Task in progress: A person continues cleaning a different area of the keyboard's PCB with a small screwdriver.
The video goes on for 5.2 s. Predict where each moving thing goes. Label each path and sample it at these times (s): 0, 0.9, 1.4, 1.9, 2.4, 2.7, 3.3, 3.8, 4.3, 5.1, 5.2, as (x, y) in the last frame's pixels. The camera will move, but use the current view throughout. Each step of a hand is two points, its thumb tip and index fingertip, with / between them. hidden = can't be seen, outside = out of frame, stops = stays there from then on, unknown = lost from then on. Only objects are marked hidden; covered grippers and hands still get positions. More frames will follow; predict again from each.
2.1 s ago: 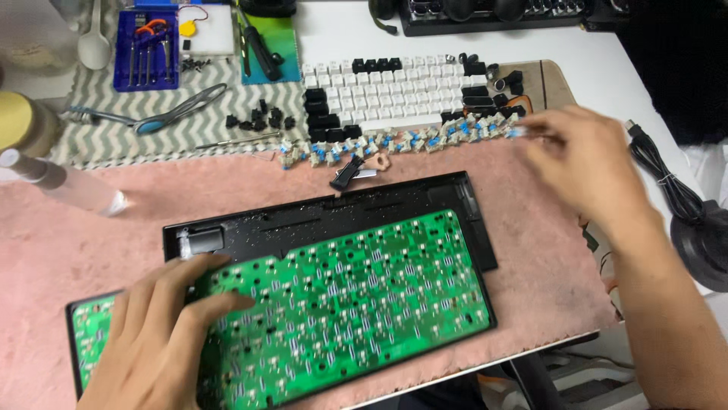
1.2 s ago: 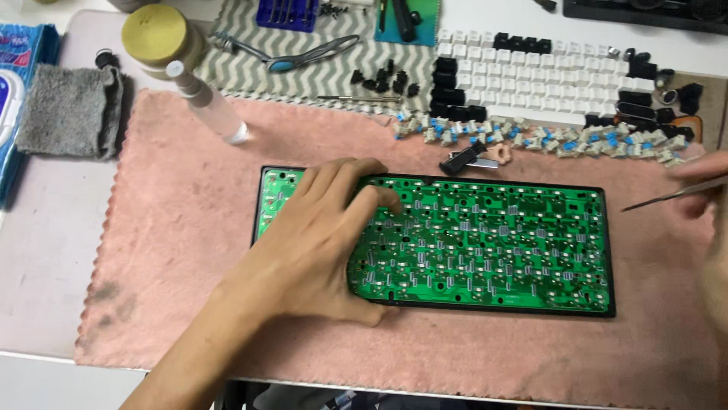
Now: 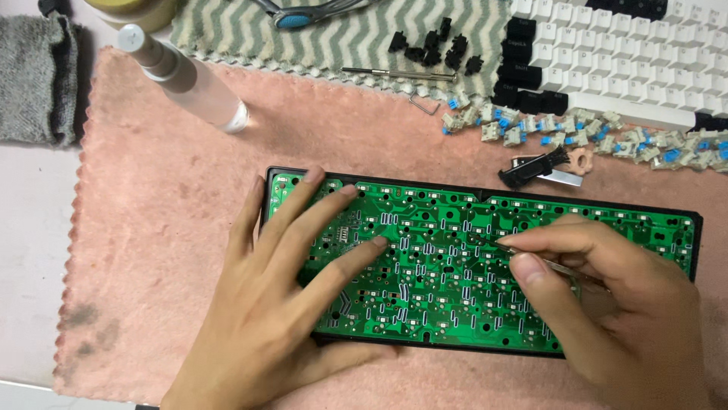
green keyboard PCB in black frame: (474, 266) (471, 270) (467, 265) (454, 263) (454, 259) (455, 259) (454, 258) (450, 258) stops
small silver screwdriver: (552, 265) (544, 279) (523, 289) (508, 300) (603, 258) (564, 313) (520, 305) (509, 300) (505, 305) stops
left hand: (400, 355)/(382, 243) (417, 319)/(427, 309) (448, 338)/(437, 296) (450, 343)/(440, 284) (447, 343)/(438, 284) (449, 342)/(439, 283) (446, 342)/(439, 281) (444, 344)/(438, 277) (444, 345)/(438, 273) stops
right hand: (524, 259)/(507, 248) (499, 266)/(483, 240) (472, 268)/(472, 258) (474, 273)/(464, 272) (567, 256)/(579, 248) (513, 308)/(569, 295) (490, 289)/(481, 293) (473, 285)/(486, 303) (470, 295)/(504, 319) (469, 303)/(525, 323) (476, 305)/(519, 318)

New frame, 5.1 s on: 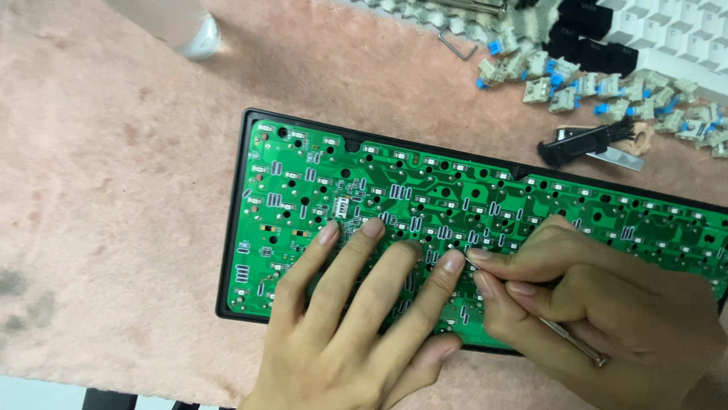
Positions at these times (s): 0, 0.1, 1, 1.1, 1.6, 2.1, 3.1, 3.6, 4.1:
right hand: (484, 296)/(555, 330) (491, 298)/(547, 322) (499, 296)/(535, 313) (497, 295)/(521, 311) (499, 290)/(572, 324) (492, 295)/(534, 323) (497, 295)/(553, 334) (499, 292)/(549, 331) (498, 293)/(584, 335)

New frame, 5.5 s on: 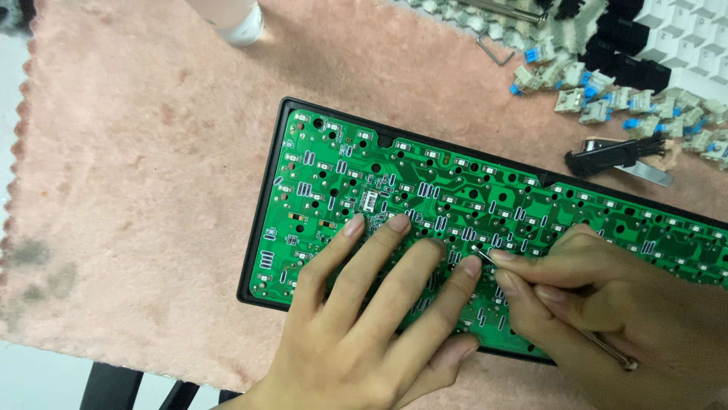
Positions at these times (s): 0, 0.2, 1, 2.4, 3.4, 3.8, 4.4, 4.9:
small silver screwdriver: (553, 306) (554, 308) (553, 308) (565, 321) (563, 319) (568, 321) stops
right hand: (512, 286)/(527, 330) (504, 285)/(568, 333) (518, 287)/(558, 327) (521, 299)/(509, 293) (521, 302)/(515, 321) (520, 303)/(561, 338) (521, 299)/(504, 268) (527, 307)/(546, 329)

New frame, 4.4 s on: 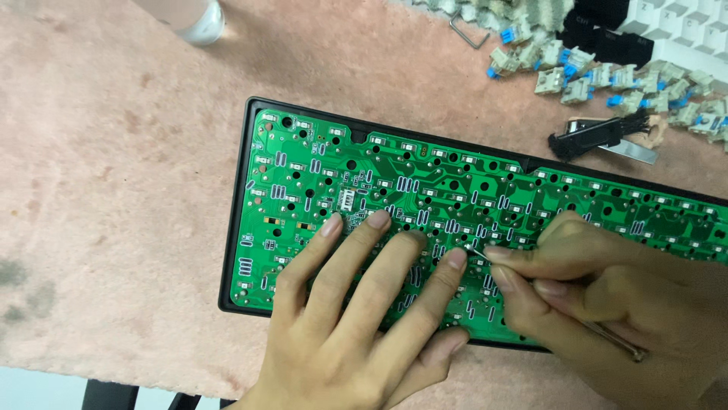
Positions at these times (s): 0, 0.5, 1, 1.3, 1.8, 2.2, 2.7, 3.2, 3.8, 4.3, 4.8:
green keyboard PCB in black frame: (479, 238) (481, 237) (485, 238) (484, 237) (483, 237) (485, 235) (492, 237) (515, 252) (508, 250) (496, 243) (491, 240)
small silver screwdriver: (554, 302) (558, 302) (558, 302) (557, 299) (559, 303) (556, 302) (604, 281) (662, 183) (604, 198) (569, 220) (559, 213)
left hand: (464, 343)/(462, 257) (468, 344)/(467, 263) (469, 342)/(471, 265) (470, 342)/(471, 263) (468, 343)/(469, 264) (469, 345)/(470, 261) (476, 340)/(473, 264) (485, 341)/(479, 267) (484, 345)/(476, 268) (480, 339)/(472, 266) (475, 338)/(472, 263)
right hand: (508, 284)/(487, 254) (513, 292)/(531, 313) (512, 289)/(554, 329) (513, 279)/(511, 301) (512, 289)/(542, 315) (508, 291)/(541, 309) (538, 246)/(540, 217) (644, 190)/(600, 153) (539, 206)/(537, 193) (515, 225)/(529, 172) (496, 227)/(483, 234)

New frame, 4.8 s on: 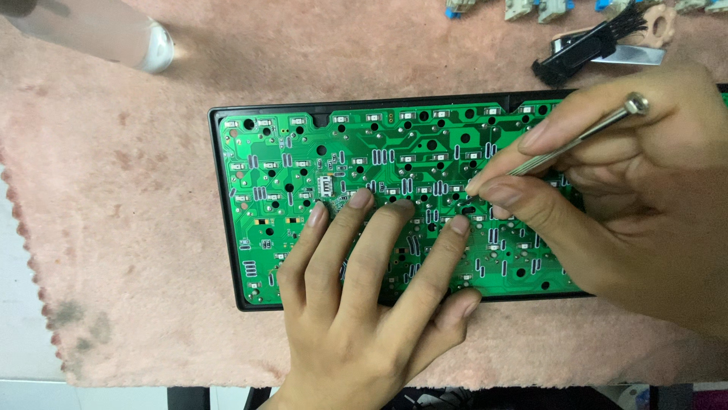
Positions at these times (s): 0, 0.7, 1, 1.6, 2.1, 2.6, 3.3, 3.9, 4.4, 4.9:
small silver screwdriver: (552, 153) (536, 157) (533, 160) (533, 136) hidden hidden hidden hidden hidden hidden
left hand: (475, 300)/(464, 225) (472, 302)/(456, 226) (474, 305)/(456, 226) (416, 335)/(546, 61) (435, 319)/(538, 94) (426, 319)/(544, 91) (429, 307)/(561, 101) (440, 309)/(572, 80) (437, 317)/(566, 91) (438, 314)/(559, 88)
right hand: (486, 182)/(477, 192) (479, 181)/(512, 158) (469, 176)/(501, 166) (481, 181)/(498, 163) (486, 175)/(494, 170) (481, 174)/(496, 177) (480, 167)/(494, 193) (479, 165)/(491, 158) (475, 165)/(493, 142) (480, 169)/(510, 169)

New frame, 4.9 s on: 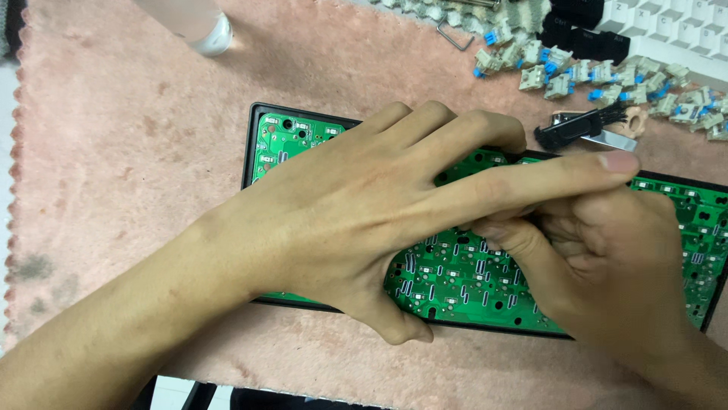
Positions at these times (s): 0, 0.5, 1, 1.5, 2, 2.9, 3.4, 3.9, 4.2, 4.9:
small silver screwdriver: hidden hidden hidden hidden hidden (535, 264) (524, 288) stops
left hand: (427, 339)/(578, 160) (432, 338)/(578, 162) (432, 329)/(581, 165) (425, 335)/(574, 162) (435, 329)/(584, 173) (478, 286)/(499, 137) (482, 279)/(502, 134) (480, 281)/(499, 135) stops
right hand: (486, 214)/(510, 219) (497, 207)/(488, 218) (489, 211)/(519, 240) (488, 213)/(501, 232) (490, 214)/(495, 231) (490, 240)/(481, 238) (479, 279)/(520, 325) (477, 271)/(537, 311) (478, 264)/(525, 299) (477, 261)/(538, 311)

